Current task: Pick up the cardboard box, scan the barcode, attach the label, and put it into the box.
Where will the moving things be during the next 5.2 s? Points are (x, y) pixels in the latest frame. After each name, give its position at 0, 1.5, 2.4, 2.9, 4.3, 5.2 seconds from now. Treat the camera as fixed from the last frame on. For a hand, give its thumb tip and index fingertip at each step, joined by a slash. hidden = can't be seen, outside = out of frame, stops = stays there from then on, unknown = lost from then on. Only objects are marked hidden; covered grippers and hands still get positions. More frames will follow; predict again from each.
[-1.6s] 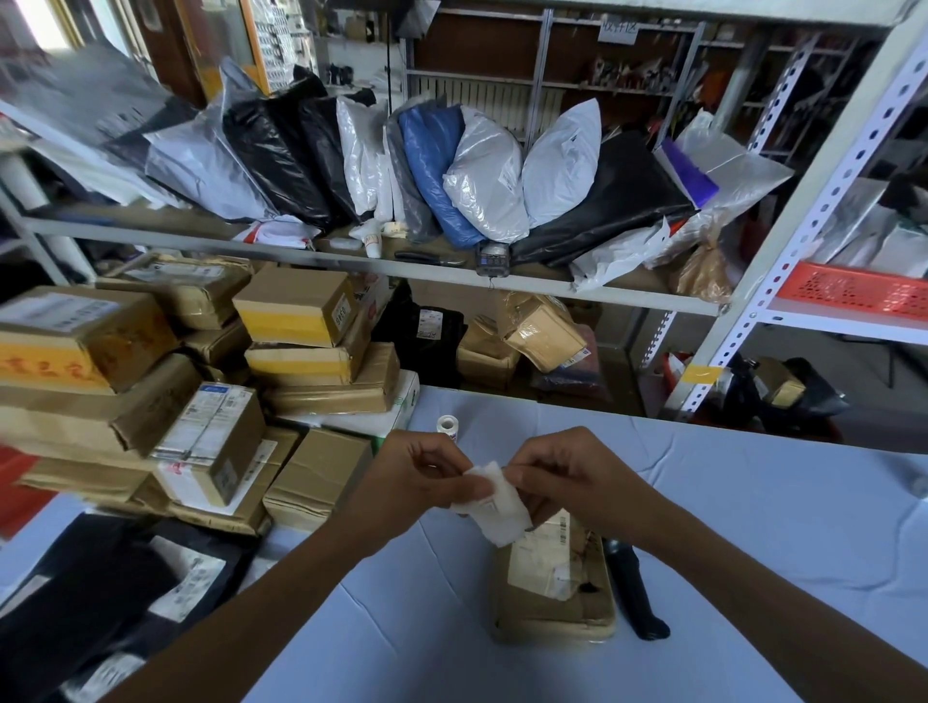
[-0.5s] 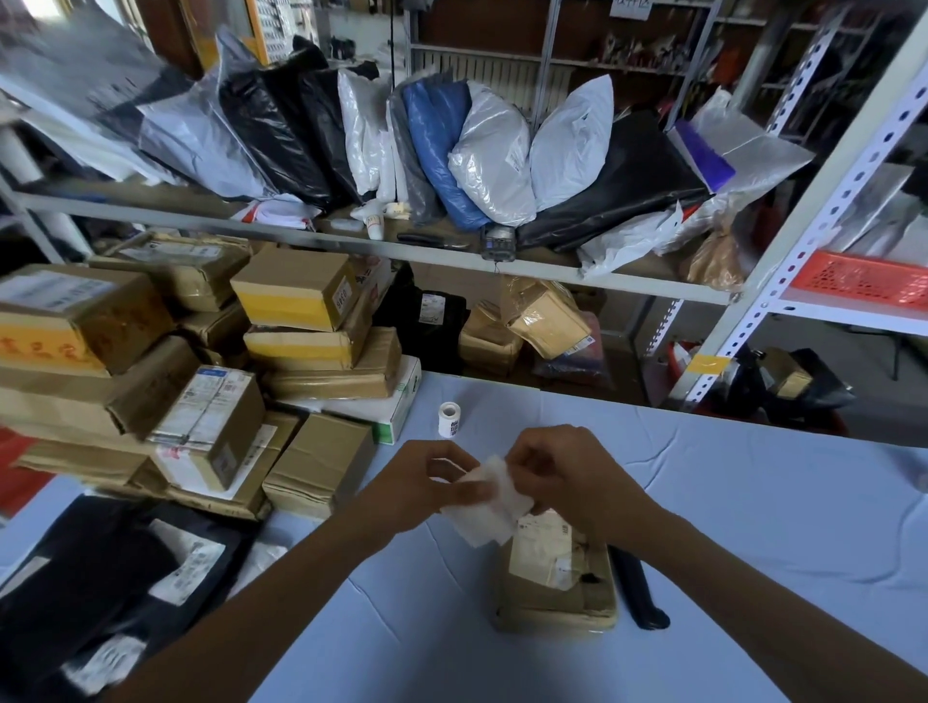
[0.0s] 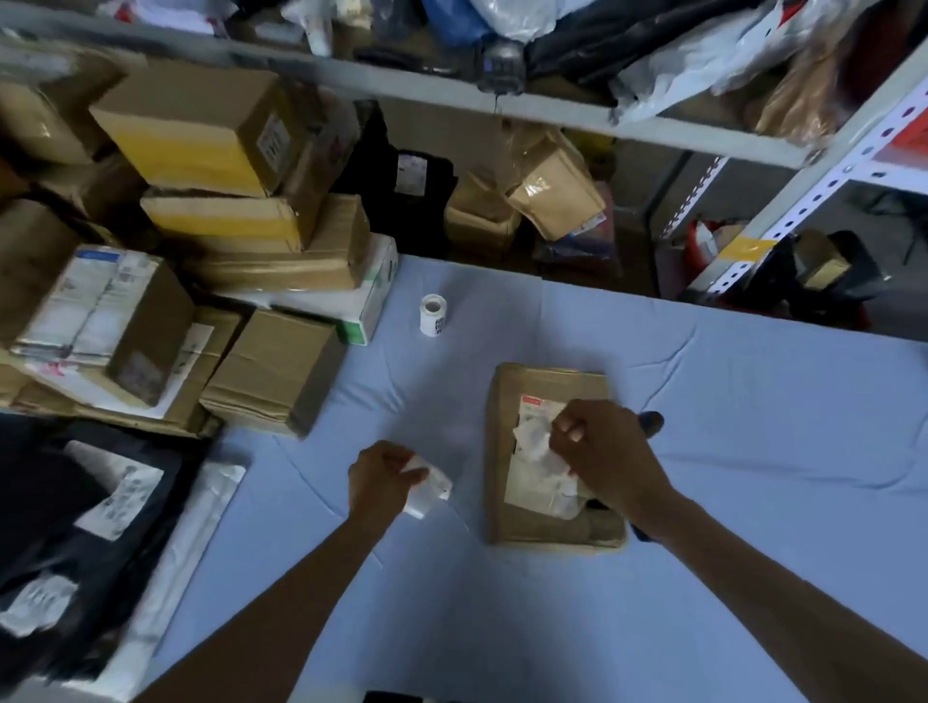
flat cardboard box with red-marked shipping label: (555, 457) (544, 453) outside hidden outside outside
white sticker with black characters: (534, 438) (555, 491) outside hidden outside outside
left hand: (429, 474)/(414, 459) (537, 484)/(491, 442) outside unknown
right hand: (557, 427)/(556, 435) (552, 483)/(609, 453) outside unknown

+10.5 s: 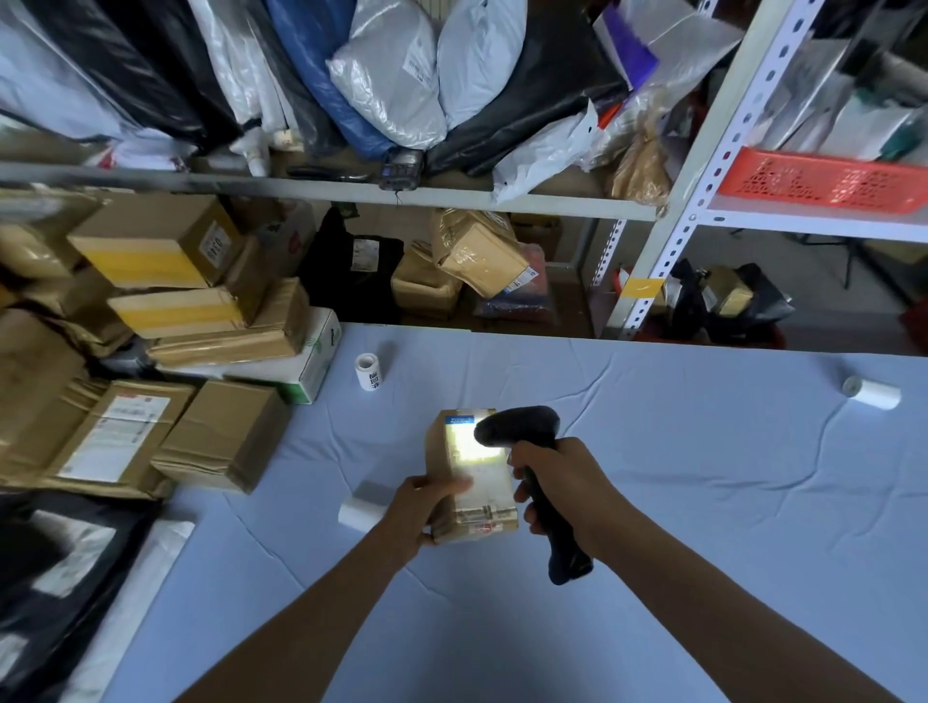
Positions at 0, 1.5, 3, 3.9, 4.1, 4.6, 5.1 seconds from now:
narrow cardboard box with blue-marked shipping label: (473, 475) (480, 502) stops
black handheld barcode scanner: (541, 483) (541, 514) stops
white label roll with loose backing: (361, 515) (423, 408) (480, 409) (464, 418) (470, 420) (456, 420) (454, 425)
white sticker with black characters: hidden hidden hidden hidden (474, 420) (460, 412) (453, 419)
left hand: (478, 489)/(472, 491) (447, 430)/(422, 381) (459, 389)/(464, 398) (425, 403)/(430, 398) (425, 377)/(429, 383) (461, 410)/(444, 405) (462, 436)/(445, 411)
right hand: (509, 463)/(512, 477) (453, 396)/(454, 415) (461, 414)/(479, 400) (449, 428)/(458, 398) (454, 433)/(461, 412) (448, 413)/(455, 398) (463, 414)/(456, 403)

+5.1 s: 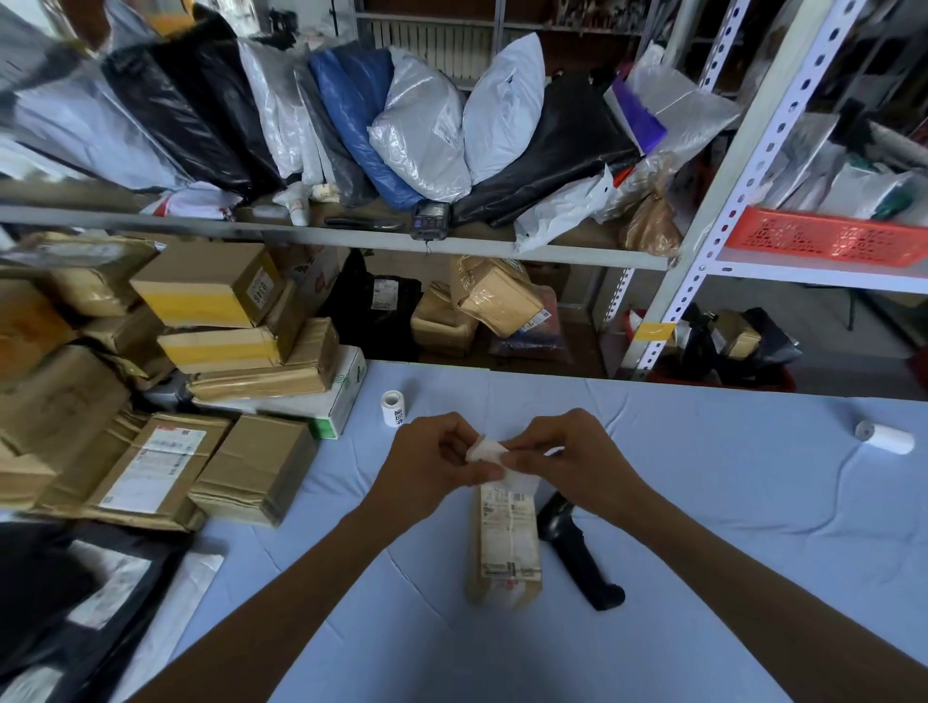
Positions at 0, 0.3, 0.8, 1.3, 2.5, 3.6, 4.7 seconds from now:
narrow cardboard box with blue-marked shipping label: (506, 542) (506, 542) (506, 542) (506, 542) (506, 542) (503, 533) outside
white label roll with loose backing: (496, 464) (499, 479) (491, 477) (429, 530) hidden (414, 562) (414, 562)
white sticker with black characters: (493, 458) (496, 470) (497, 468) (522, 460) (507, 492) (508, 552) outside
left hand: (501, 475)/(486, 450) (495, 484)/(483, 464) (487, 447)/(477, 461) (431, 512)/(415, 507) (509, 494)/(515, 482) (503, 549)/(481, 534) outside
right hand: (502, 454)/(495, 443) (504, 449)/(501, 461) (496, 441)/(495, 453) (537, 442)/(534, 459) (530, 490)/(540, 478) (519, 563)/(525, 540) outside

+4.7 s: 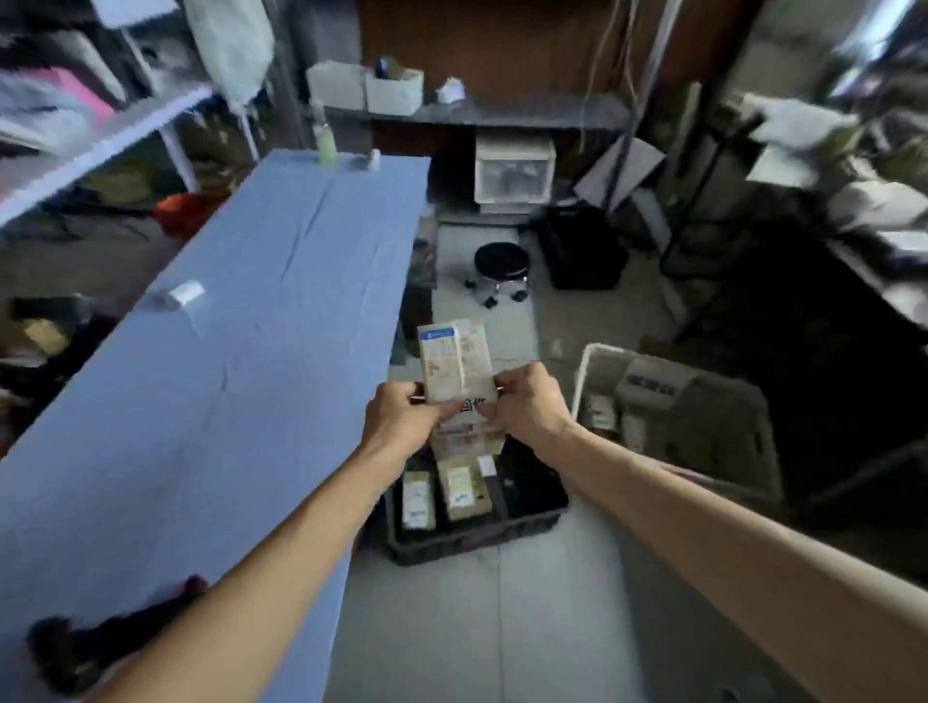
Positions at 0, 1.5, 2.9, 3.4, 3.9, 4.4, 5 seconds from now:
narrow cardboard box with blue-marked shipping label: (460, 386) (505, 434) (497, 355) hidden hidden hidden hidden
white sticker with black characters: (467, 406) (510, 444) hidden hidden hidden hidden hidden
left hand: (468, 398)/(449, 391) (479, 435)/(468, 430) (271, 280)/(243, 282) outside unknown
right hand: (487, 407)/(484, 404) (518, 433)/(518, 439) (305, 251)/(303, 247) outside unknown

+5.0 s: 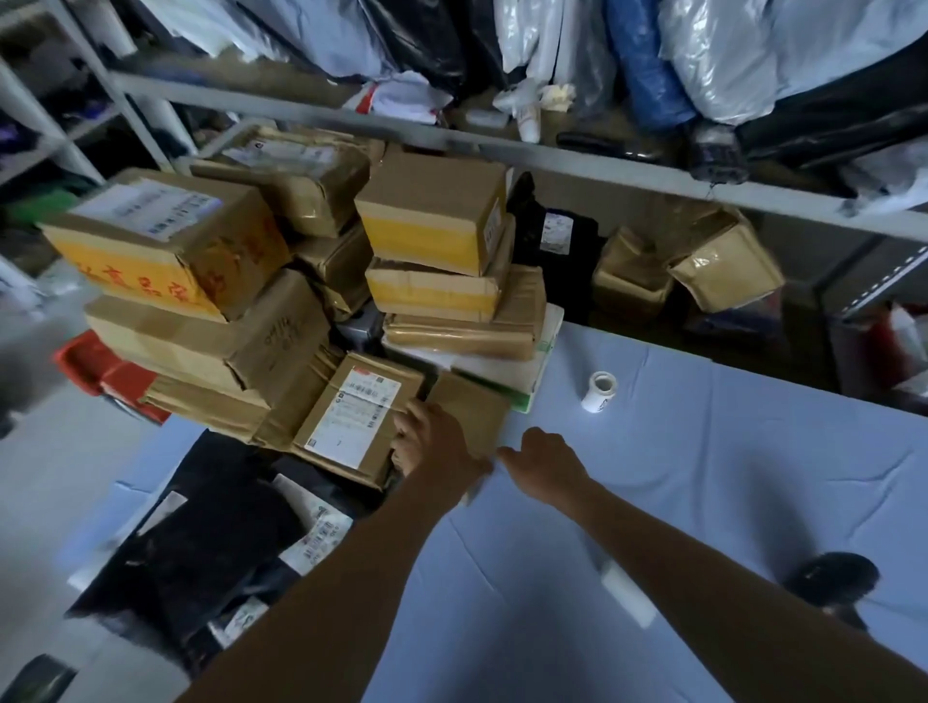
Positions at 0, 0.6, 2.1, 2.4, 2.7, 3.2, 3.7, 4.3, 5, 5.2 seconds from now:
small brown taped cardboard box: (464, 423) (635, 425) (775, 578) (800, 546) (791, 549) (784, 548) (779, 550) (776, 562) (760, 563) (760, 563)
black handheld barcode scanner: (837, 594) hidden (883, 620) outside outside outside outside outside (873, 619) (889, 636)
left hand: (497, 458)/(418, 408) (598, 428)/(600, 439) (801, 638)/(720, 552) (823, 608)/(797, 564) (810, 604)/(790, 565) (812, 597)/(784, 550) (810, 599)/(783, 554) (786, 588)/(768, 569) (677, 604)/(602, 546) (670, 600)/(608, 556)
right hand: (506, 444)/(519, 454) (733, 388)/(674, 432) (866, 629)/(877, 614) outside/(919, 597) outside outside outside outside (829, 641)/(880, 628) (844, 638)/(913, 622)

